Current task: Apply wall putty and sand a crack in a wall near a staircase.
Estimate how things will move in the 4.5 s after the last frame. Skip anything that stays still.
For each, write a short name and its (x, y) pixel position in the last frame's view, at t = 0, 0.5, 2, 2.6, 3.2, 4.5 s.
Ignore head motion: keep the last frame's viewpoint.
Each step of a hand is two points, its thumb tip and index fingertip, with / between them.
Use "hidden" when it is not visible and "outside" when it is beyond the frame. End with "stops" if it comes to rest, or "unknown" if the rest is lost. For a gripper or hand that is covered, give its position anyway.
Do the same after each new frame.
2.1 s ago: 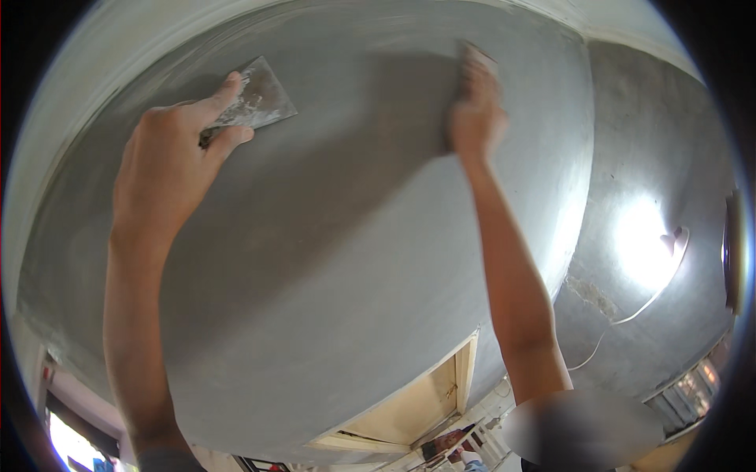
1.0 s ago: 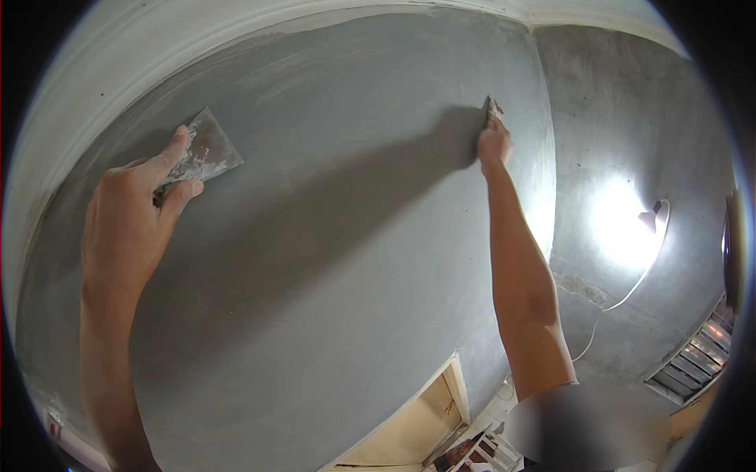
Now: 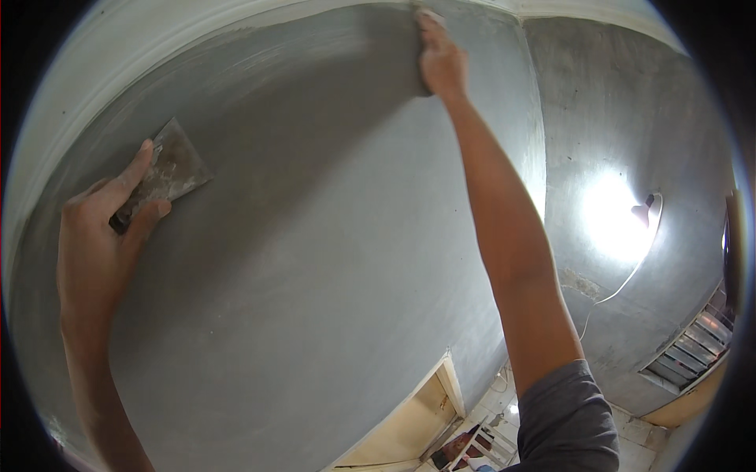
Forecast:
metal putty knife with wooden handle: (165, 173) (177, 208) (146, 427) (98, 437) (112, 422) (59, 402)
folded brown sandpaper: (428, 21) (240, 60) (70, 188) hidden (43, 355) hidden
left hand: (156, 207)/(144, 150) (172, 240)/(156, 182) (162, 436)/(126, 428) (115, 444)/(93, 441) (131, 432)/(101, 427) (74, 418)/(66, 411)
right hand: (425, 30)/(419, 13) (278, 83)/(244, 64) (100, 217)/(76, 194) unknown

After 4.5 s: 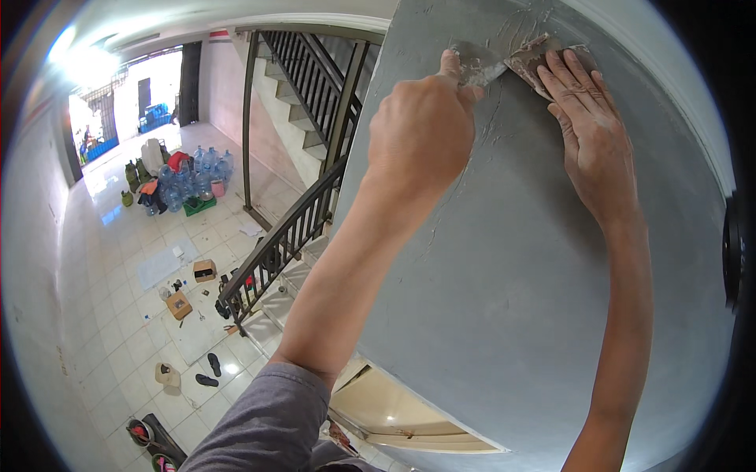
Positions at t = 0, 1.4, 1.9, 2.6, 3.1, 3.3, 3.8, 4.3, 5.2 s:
metal putty knife with wooden handle: (472, 71) (450, 63) (460, 86) (467, 70) (456, 32) (463, 84) (464, 37) (477, 95) (476, 93)
folded brown sandpaper: hidden (534, 67) (545, 70) (544, 70) (539, 63) (542, 71) (538, 67) (541, 75) (573, 103)
left hand: (468, 100)/(444, 73) (445, 87)/(425, 73) (455, 104)/(433, 79) (459, 86)/(436, 64) (456, 59)/(434, 39) (456, 95)/(436, 77) (459, 64)/(442, 48) (465, 99)/(453, 74) (464, 112)/(448, 86)

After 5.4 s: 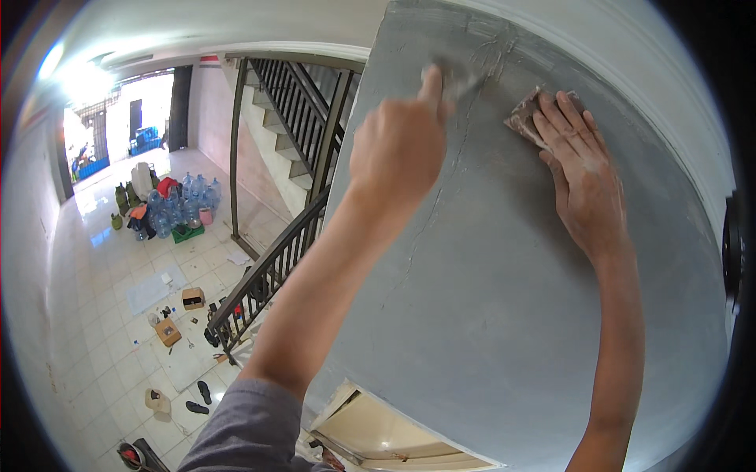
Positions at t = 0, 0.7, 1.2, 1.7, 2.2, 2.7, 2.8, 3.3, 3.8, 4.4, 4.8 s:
metal putty knife with wooden handle: (454, 83) (457, 99) (465, 113) (471, 48) (343, 299) (362, 314) (369, 312) (513, 192) (547, 110) (527, 91) (554, 106)
folded brown sandpaper: (534, 118) (532, 119) (531, 120) (520, 111) (422, 308) (399, 327) (416, 325) (404, 266) (444, 239) (441, 242) (407, 205)
left hand: (440, 105)/(427, 77) (449, 128)/(433, 102) (458, 132)/(445, 106) (466, 78)/(444, 49) (362, 307)/(401, 301) (373, 324)/(399, 313) (380, 326)/(405, 315) (394, 282)/(394, 249) (474, 243)/(476, 215) (473, 251)/(479, 224) (435, 212)/(439, 182)

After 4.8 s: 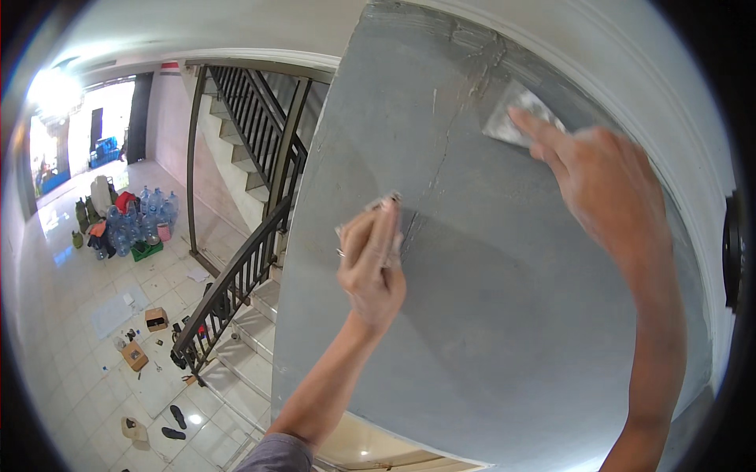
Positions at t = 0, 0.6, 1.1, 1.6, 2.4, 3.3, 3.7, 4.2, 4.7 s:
metal putty knife with wooden handle: (524, 123) (480, 95) (515, 122) (563, 170) (482, 93) (468, 78) (478, 74) (498, 78) (526, 105)
folded brown sandpaper: (369, 229) (379, 166) (358, 185) (378, 203) (378, 204) (376, 206) (375, 205) (381, 207) (386, 209)
left hand: (398, 234)/(401, 205) (413, 179)/(423, 144) (386, 206)/(393, 168) (400, 223)/(409, 187) (395, 225)/(404, 191) (392, 228)/(406, 193) (394, 230)/(408, 197) unknown
right hand: (541, 138)/(522, 114) (509, 114)/(486, 95) (536, 148)/(517, 120) (581, 196)/(558, 163) (516, 123)/(495, 100) (511, 108)/(486, 87) (520, 109)/(500, 89) (531, 108)/(513, 89) (545, 126)/(526, 106)

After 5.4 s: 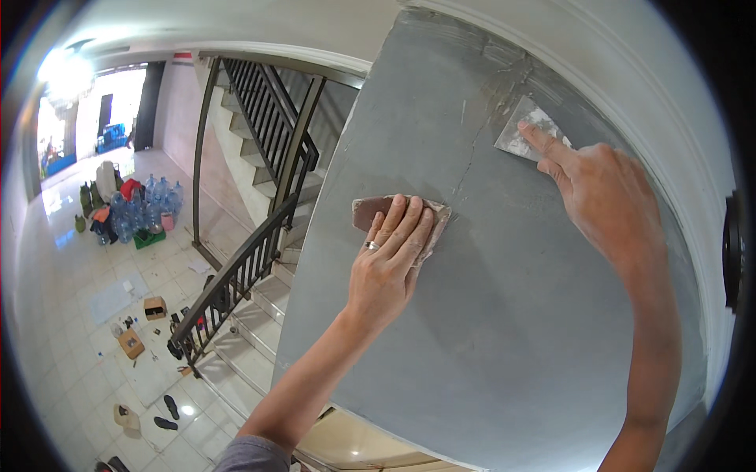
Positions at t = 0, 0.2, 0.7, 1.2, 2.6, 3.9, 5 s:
metal putty knife with wooden handle: (533, 133) (472, 86) (543, 123) (549, 133) (539, 140) (454, 223) (434, 209)
folded brown sandpaper: (399, 221) (396, 219) (402, 229) (400, 233) (405, 228) (362, 252) (359, 261)
left hand: (420, 246)/(431, 212) (412, 244)/(424, 210) (410, 255)/(428, 222) (412, 261)/(431, 227) (413, 261)/(433, 228) (369, 280)/(387, 244) (368, 285)/(383, 252)
right hand: (548, 150)/(525, 125) (510, 119)/(491, 96) (567, 146)/(546, 123) (573, 165)/(553, 138) (553, 164)/(535, 133) (442, 248)/(458, 209) (421, 224)/(431, 185)

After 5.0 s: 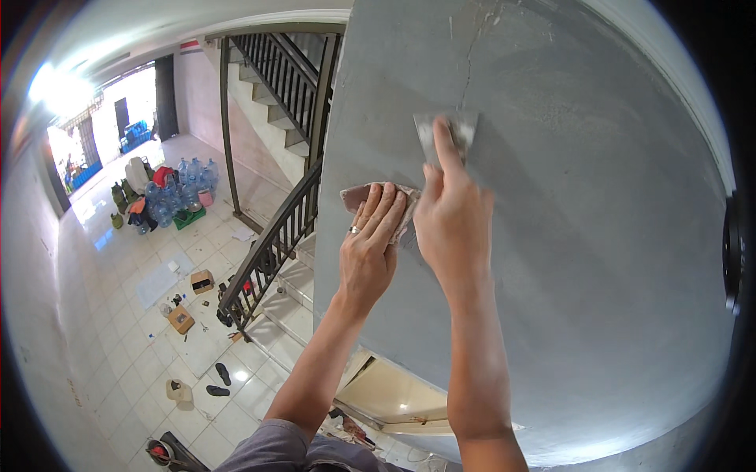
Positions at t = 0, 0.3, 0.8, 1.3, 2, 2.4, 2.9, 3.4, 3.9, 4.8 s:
metal putty knife with wooden handle: (446, 142) (436, 162) (437, 217) (405, 354) (411, 242) (431, 192) (483, 206) (506, 155) (509, 163) (493, 159)
folded brown sandpaper: (378, 204) (373, 205) (365, 216) (332, 353) (309, 313) (285, 317) (303, 314) (356, 310) (365, 302) (392, 272)
left hand: (391, 228)/(402, 192) (390, 230)/(398, 194) (367, 237)/(376, 209) (326, 346)/(335, 344) (298, 320)/(308, 312) (273, 322)/(282, 313) (293, 320)/(300, 313) (348, 316)/(355, 306) (358, 310)/(365, 293) (403, 293)/(404, 266)
right hand: (434, 158)/(440, 117) (424, 189)/(429, 146) (427, 236)/(450, 198) (415, 355)/(396, 366) (430, 246)/(400, 272) (456, 199)/(425, 225) (479, 234)/(498, 184) (519, 191)/(499, 149) (528, 207)/(505, 164) (512, 204)/(489, 163)

